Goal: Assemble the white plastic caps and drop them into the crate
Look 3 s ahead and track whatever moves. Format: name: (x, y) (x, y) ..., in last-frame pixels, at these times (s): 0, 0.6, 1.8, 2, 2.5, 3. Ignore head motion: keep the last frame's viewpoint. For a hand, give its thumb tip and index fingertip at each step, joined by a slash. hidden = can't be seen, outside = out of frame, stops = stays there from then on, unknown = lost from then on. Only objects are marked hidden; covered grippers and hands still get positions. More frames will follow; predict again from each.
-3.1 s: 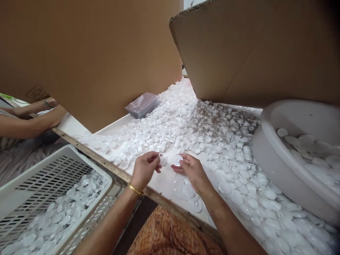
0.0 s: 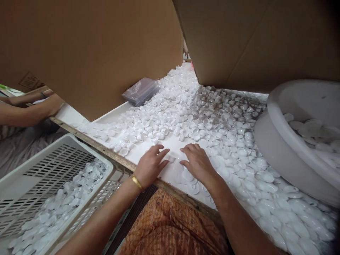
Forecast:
small white plastic cap: (172, 158) (171, 157) (168, 156) (169, 155) (175, 149) (176, 146)
white plastic disc: hidden hidden (200, 164) (202, 163) (181, 148) (182, 144)
left hand: (167, 159)/(170, 151) (168, 159)/(171, 156) (168, 158)/(167, 161) (167, 157)/(167, 159) (178, 156)/(179, 154) (180, 151)/(180, 153)
right hand: (182, 161)/(180, 152) (191, 156)/(190, 152) (198, 160)/(199, 158) (203, 168)/(203, 162) (181, 151)/(180, 149) (181, 149)/(181, 146)

